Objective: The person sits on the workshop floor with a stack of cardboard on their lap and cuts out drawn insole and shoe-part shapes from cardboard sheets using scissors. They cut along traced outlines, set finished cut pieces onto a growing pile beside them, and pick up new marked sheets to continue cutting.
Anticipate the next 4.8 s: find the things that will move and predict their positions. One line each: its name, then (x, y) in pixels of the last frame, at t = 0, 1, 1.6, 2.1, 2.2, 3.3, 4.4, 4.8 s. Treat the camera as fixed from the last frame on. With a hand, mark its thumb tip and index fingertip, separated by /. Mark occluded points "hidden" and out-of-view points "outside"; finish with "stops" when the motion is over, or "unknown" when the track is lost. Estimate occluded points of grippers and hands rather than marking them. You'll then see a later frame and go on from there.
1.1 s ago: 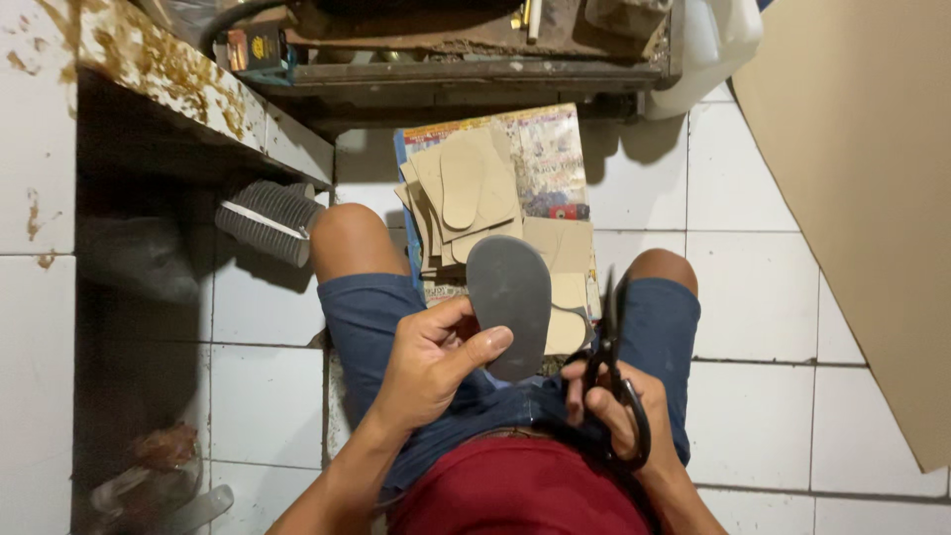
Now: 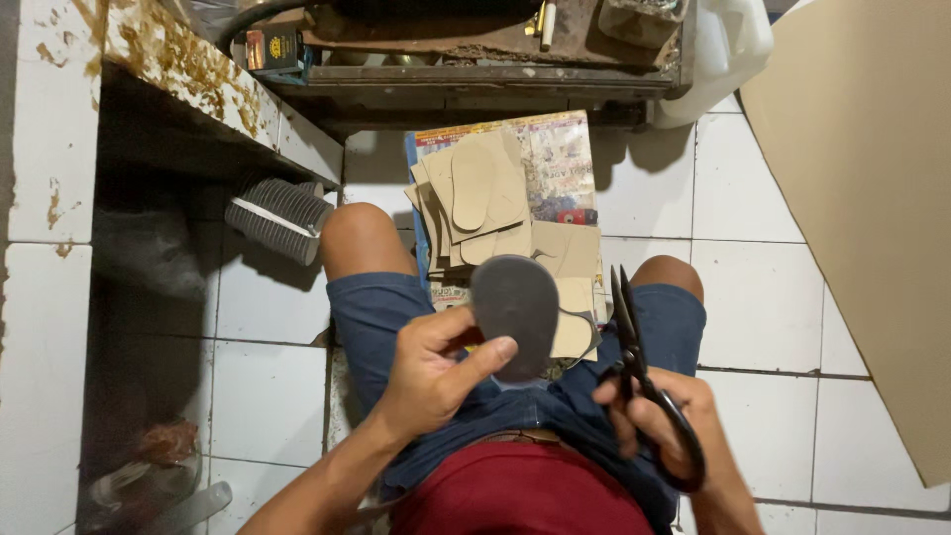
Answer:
black scissors: (640, 374) (614, 385) (626, 357) (619, 327) (620, 321) hidden (609, 391) (614, 407)
cut insole with grey back: (516, 315) (566, 375) (461, 236) (519, 178) stops
cardboard sheet with two insole outlines: (572, 318) (572, 318) (572, 318) (572, 318) (560, 316) (700, 311) (489, 275) (484, 311)
left hand: (503, 347)/(511, 322) (534, 355)/(544, 328) (475, 263)/(486, 260) (529, 298)/(506, 287) (533, 303)/(512, 295) (600, 336)/(606, 306) (469, 312)/(467, 265) (467, 341)/(473, 315)
right hand: (630, 401)/(607, 396) (586, 392)/(598, 360) (604, 363)/(604, 380) (604, 343)/(628, 338) (603, 338)/(627, 334) outside (598, 441)/(577, 380) (593, 447)/(583, 404)

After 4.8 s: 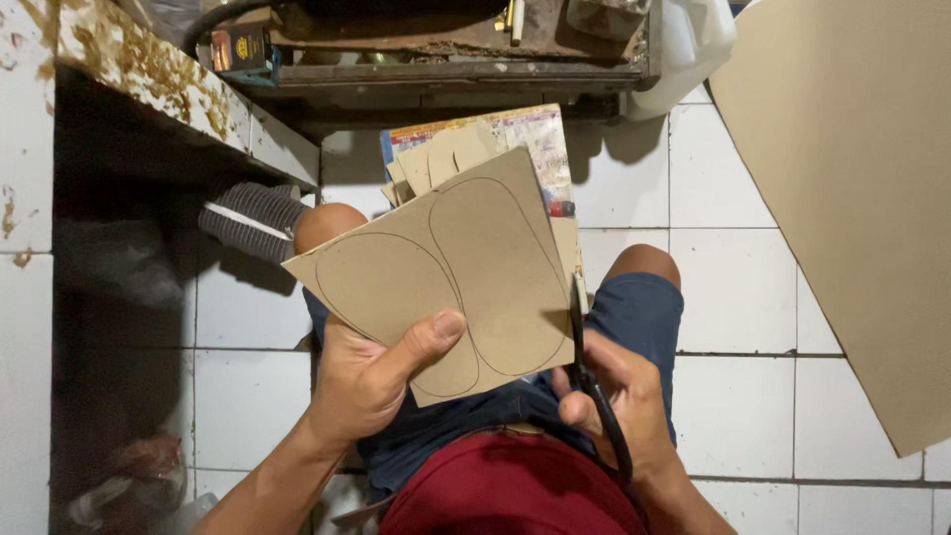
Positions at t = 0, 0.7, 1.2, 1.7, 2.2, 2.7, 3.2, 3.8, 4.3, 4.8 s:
black scissors: (585, 374) (574, 378) (588, 382) (587, 380) (544, 316) (591, 279) (618, 263) (516, 298) (419, 337) (468, 327)
cardboard sheet with two insole outlines: (450, 276) (441, 279) (472, 322) (480, 325) (466, 288) (464, 188) (464, 188) hidden hidden hidden
darker square cardboard sheet: (565, 245) (565, 245) (565, 245) (565, 245) (565, 245) (565, 245) (571, 262) (449, 187) stops
long cardboard strip: hidden hidden hidden hidden hidden hidden hidden outside outside (28, 246)
left hand: (443, 317)/(448, 293) (428, 325)/(434, 293) (451, 346)/(461, 329) (464, 346)/(472, 333) (463, 278)/(463, 264) (526, 264)/(507, 242) (546, 265)/(538, 252) (304, 280)/(280, 253) outside (100, 401)/(60, 360)
right hand: (565, 410)/(559, 376) (558, 432)/(563, 397) (553, 384)/(554, 359) (571, 387)/(573, 394) (529, 311)/(530, 343) (560, 272)/(581, 283) (581, 245)/(596, 241) (495, 314)/(507, 299) (407, 369)/(408, 350) (473, 351)/(469, 348)

